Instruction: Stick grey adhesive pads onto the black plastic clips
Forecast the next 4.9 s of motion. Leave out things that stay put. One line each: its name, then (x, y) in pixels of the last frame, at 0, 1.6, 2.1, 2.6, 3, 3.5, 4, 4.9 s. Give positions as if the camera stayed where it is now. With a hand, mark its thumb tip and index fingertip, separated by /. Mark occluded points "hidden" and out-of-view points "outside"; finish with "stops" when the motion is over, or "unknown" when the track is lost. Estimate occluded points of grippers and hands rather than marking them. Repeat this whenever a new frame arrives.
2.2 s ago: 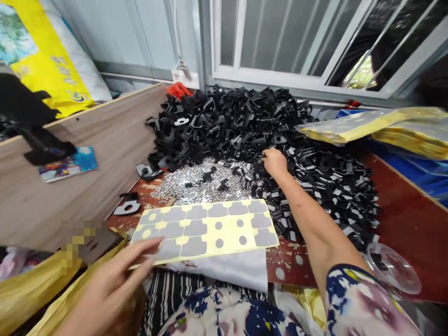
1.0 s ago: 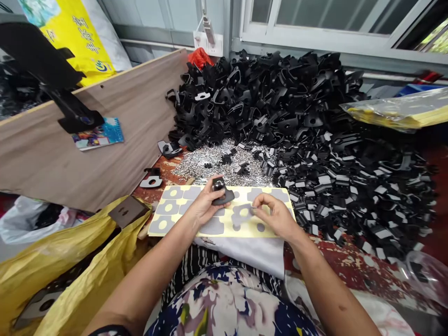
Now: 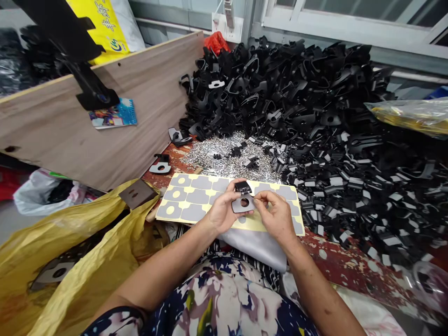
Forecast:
black plastic clip: hidden (303, 132) (267, 218) (247, 184) (253, 186) (262, 200) (261, 199) (239, 207)
grey adhesive pad with hole: hidden hidden hidden (267, 190) (272, 211) (262, 207) (260, 207) (245, 216)
right hand: (256, 199)/(255, 203) (301, 135)/(299, 134) (285, 216)/(277, 211) (275, 198)/(270, 193) (283, 212)/(283, 211) (275, 204)/(273, 207) (272, 203)/(270, 206) (259, 212)/(249, 201)

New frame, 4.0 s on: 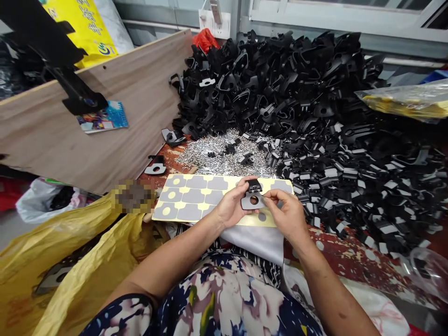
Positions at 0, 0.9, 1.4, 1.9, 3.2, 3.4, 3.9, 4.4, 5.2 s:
black plastic clip: (253, 194) (231, 202) hidden hidden hidden hidden hidden hidden hidden
black plastic clip: hidden hidden hidden (390, 144) (225, 188) (233, 198) (236, 199) (235, 197) (227, 197)
grey adhesive pad with hole: (253, 202) (237, 212) hidden hidden hidden hidden hidden hidden hidden
grey adhesive pad with hole: hidden hidden hidden hidden (235, 216) (240, 210) (237, 206) (235, 209) (234, 210)
left hand: (252, 186)/(255, 179) (241, 212)/(231, 186) unknown
right hand: (265, 197)/(263, 200) (252, 207)/(241, 196) (413, 153)/outside (384, 145)/(385, 138) (246, 212)/(246, 204) (252, 204)/(254, 197) (249, 201)/(251, 199) (247, 203)/(245, 200) (246, 204)/(243, 191)

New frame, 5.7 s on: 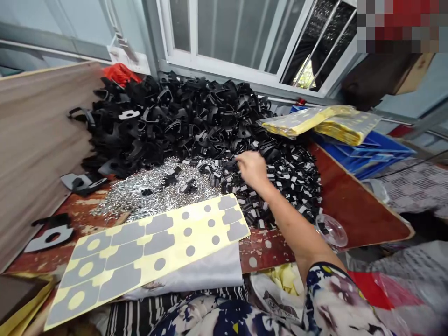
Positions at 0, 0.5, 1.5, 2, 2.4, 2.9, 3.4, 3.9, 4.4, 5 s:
black plastic clip: hidden (277, 165) (164, 212) (165, 234) (168, 233) (166, 235) (166, 233) (154, 233) (157, 234) (164, 237)
grey adhesive pad with hole: hidden hidden (139, 262) (174, 240) (171, 241) (170, 242) (175, 234) (166, 235) (168, 234) (167, 230)
right hand: (242, 165)/(235, 163) (273, 168)/(270, 167) (156, 275)/(151, 273) (187, 231)/(189, 224) (186, 230)/(188, 228) (188, 231)/(187, 231) (185, 236)/(175, 228) (181, 231)/(173, 228) (179, 227)/(174, 218) (181, 229)/(169, 232)

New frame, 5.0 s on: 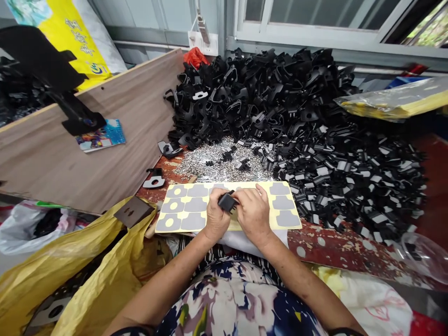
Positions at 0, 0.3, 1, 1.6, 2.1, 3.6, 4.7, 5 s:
grey adhesive pad with hole: (231, 197) (231, 195) (232, 196) (233, 198) (233, 198) (238, 212) (234, 213) (239, 213)
left hand: (228, 202)/(226, 193) (230, 193)/(216, 184) (230, 196)/(220, 186) (234, 192)/(219, 185) (235, 192)/(220, 186) (243, 210)/(235, 191) (242, 210)/(228, 192) (246, 220)/(228, 196)
right hand: (241, 199)/(231, 199) (249, 194)/(251, 175) (239, 195)/(236, 198) (243, 197)/(241, 201) (242, 199)/(240, 200) (244, 200)/(240, 189) (243, 201)/(239, 201) (248, 199)/(246, 191)

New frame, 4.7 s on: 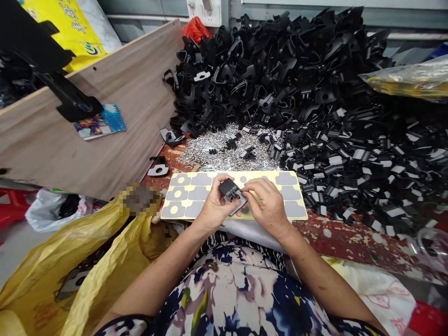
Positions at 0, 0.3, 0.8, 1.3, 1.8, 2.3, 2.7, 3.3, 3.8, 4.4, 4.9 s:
black plastic clip: (232, 194) (233, 199) (231, 200) (237, 196) (233, 191) (191, 163) (174, 159) stops
black plastic clip: hidden hidden hidden hidden hidden hidden (215, 105) (225, 176) (219, 178) (233, 184) (234, 186)
grey adhesive pad with hole: (237, 203) (243, 204) (240, 203) (237, 202) (233, 195) (187, 161) hidden hidden hidden hidden hidden
grey adhesive pad with hole: hidden hidden hidden hidden hidden hidden hidden (238, 183) (238, 183) (240, 194) (235, 193)
left hand: (245, 201)/(232, 182) (249, 210)/(232, 186) (252, 209)/(231, 191) (227, 199)/(235, 177) (236, 204)/(234, 177) (187, 169)/(184, 158) (208, 179)/(210, 173) (227, 169)/(220, 161) (225, 175)/(219, 168) (227, 171)/(236, 169) (227, 172)/(237, 171)
right hand: (247, 191)/(243, 191) (252, 190)/(251, 181) (245, 198)/(242, 193) (246, 189)/(244, 185) (244, 186)/(238, 187) (222, 161)/(219, 163) (214, 109)/(211, 113) (249, 188)/(242, 183) (251, 192)/(244, 192) (253, 188)/(252, 191) (249, 188)/(249, 191)

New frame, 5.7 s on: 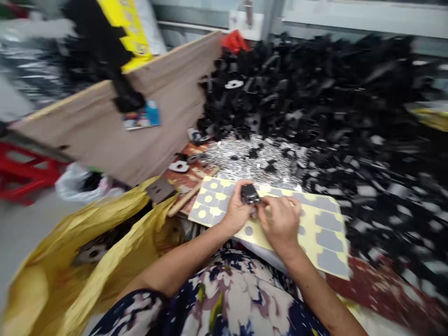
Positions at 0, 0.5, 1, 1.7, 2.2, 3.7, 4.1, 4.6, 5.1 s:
black plastic clip: (251, 196) (202, 203) hidden hidden hidden hidden hidden hidden hidden
black plastic clip: hidden hidden (239, 130) (241, 188) (255, 193) (251, 205) (239, 198) (60, 225) hidden
grey adhesive pad with hole: (258, 204) (207, 209) hidden hidden hidden hidden hidden hidden hidden
grey adhesive pad with hole: hidden hidden hidden hidden (233, 293) (249, 217) (245, 205) hidden hidden
left hand: (268, 202)/(255, 186) (213, 207)/(208, 188) (114, 234)/(113, 212) (249, 194)/(248, 177) (259, 199)/(260, 183) (259, 210)/(253, 193) (251, 199)/(238, 187) (114, 209)/(74, 187) (114, 235)/(109, 211)
right hand: (265, 205)/(264, 202) (235, 211)/(229, 200) (247, 134)/(236, 124) (251, 220)/(243, 215) (236, 271)/(230, 260) (262, 213)/(262, 202) (263, 206)/(270, 193) (234, 164)/(230, 167) (225, 128)/(222, 131)

